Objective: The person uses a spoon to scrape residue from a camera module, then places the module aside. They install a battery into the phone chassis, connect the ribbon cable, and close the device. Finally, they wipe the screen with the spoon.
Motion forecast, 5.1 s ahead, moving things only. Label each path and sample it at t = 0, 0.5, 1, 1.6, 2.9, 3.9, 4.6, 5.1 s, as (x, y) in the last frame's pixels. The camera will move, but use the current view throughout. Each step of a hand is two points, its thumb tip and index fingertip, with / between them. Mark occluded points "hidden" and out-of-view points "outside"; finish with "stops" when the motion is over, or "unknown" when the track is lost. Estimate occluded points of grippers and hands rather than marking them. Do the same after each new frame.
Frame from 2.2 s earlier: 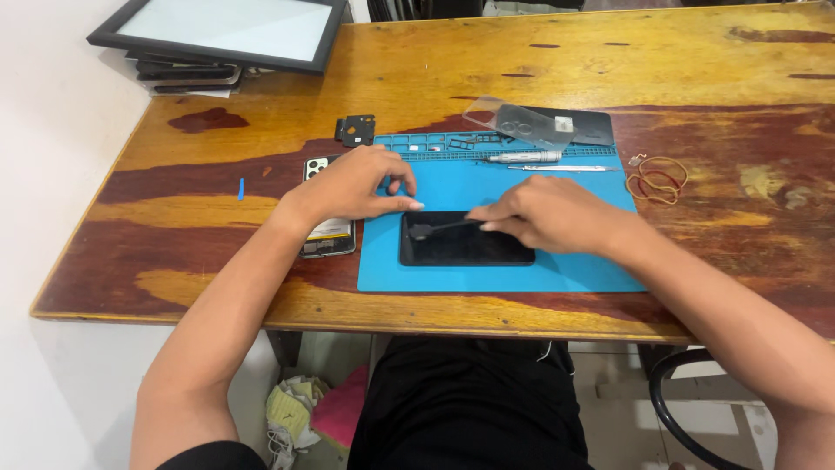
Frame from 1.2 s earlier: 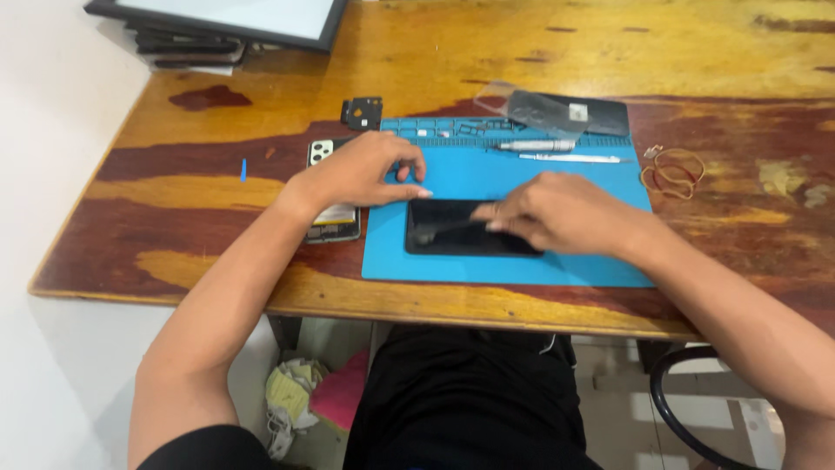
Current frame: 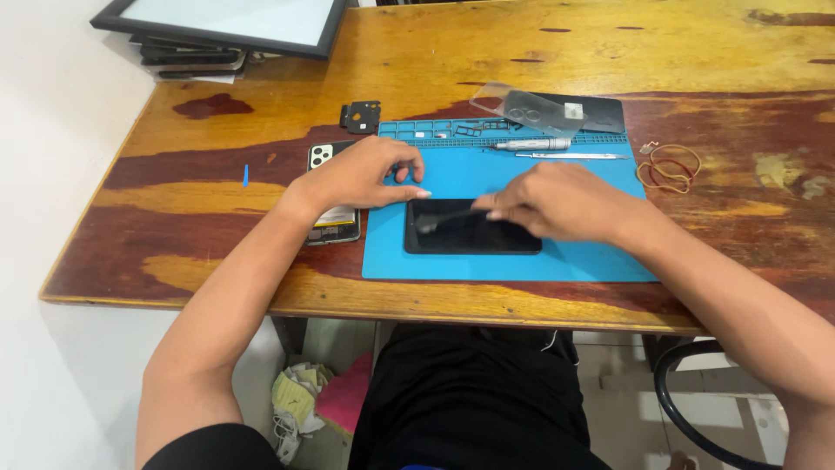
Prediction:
black long-handled cleaning brush (spoon-like tool): (457, 217) (456, 209) (461, 211) (470, 233) (492, 193) (502, 215) (503, 227) (520, 209)
right hand: (495, 221)/(480, 216) (494, 211)/(472, 200) (502, 213)/(485, 200) (512, 232)/(484, 220) (540, 196)/(521, 186) (535, 215)/(515, 206) (538, 223)/(516, 213) (557, 207)/(539, 196)

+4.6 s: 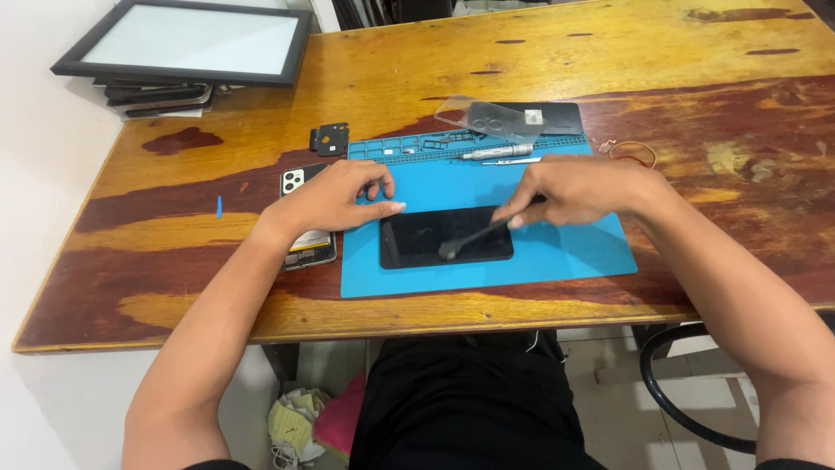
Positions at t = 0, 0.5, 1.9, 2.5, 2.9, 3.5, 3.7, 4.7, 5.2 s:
black long-handled cleaning brush (spoon-like tool): (481, 234) (497, 214) (507, 231) (533, 216) (520, 206) (533, 202) (520, 218) (536, 204) (531, 199)
left hand: (400, 214)/(386, 201) (400, 215)/(386, 200) (432, 275)/(445, 207) (404, 260)/(411, 203) (374, 178)/(369, 162) (375, 182)/(371, 167) (376, 185)/(373, 168) (378, 191)/(375, 172) (378, 193)/(375, 174)
right hand: (515, 226)/(493, 219) (531, 209)/(514, 200) (538, 226)/(523, 220) (562, 216)/(552, 213) (556, 203)/(542, 201) (563, 204)/(546, 203) (558, 214)/(543, 215) (572, 205)/(559, 202) (569, 200)/(555, 195)

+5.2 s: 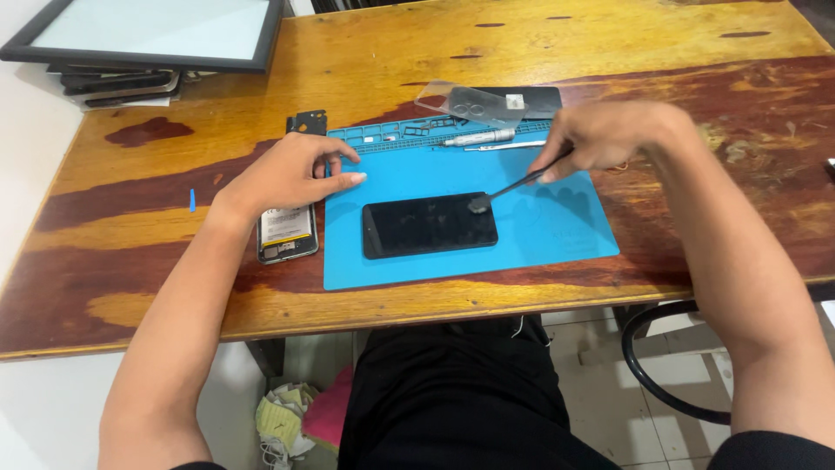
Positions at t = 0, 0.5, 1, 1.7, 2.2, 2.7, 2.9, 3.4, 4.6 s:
black long-handled cleaning brush (spoon-like tool): (514, 185) (512, 198) (523, 204) (497, 205) (497, 191) (483, 205) (479, 209) (477, 222) (462, 186)
right hand: (551, 185)/(537, 182) (543, 198)/(532, 194) (549, 204)/(541, 202) (528, 200)/(510, 195) (525, 193)/(509, 182) (510, 206)/(491, 193) (514, 206)/(495, 198) (508, 215)/(486, 204) (500, 186)/(483, 174)

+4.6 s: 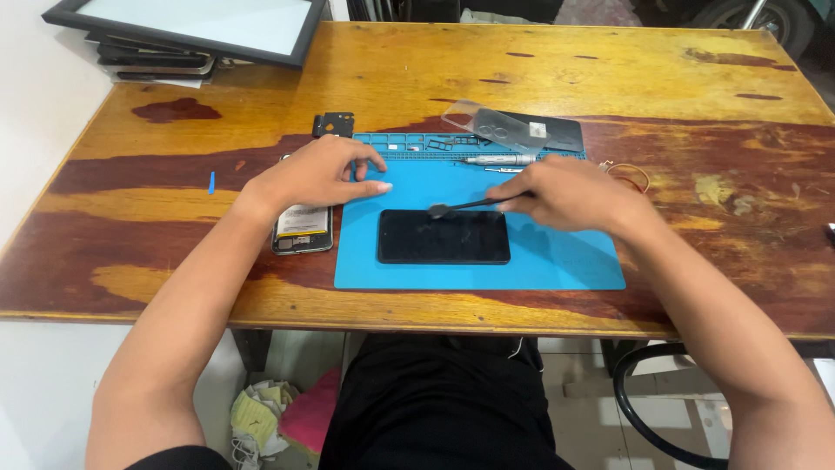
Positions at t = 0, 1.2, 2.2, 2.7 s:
black long-handled cleaning brush (spoon-like tool): (472, 204) (464, 249) (459, 218) (456, 209)
right hand: (509, 209)/(494, 195) (492, 249)/(473, 239) (490, 218)/(472, 208) (484, 212)/(474, 202)

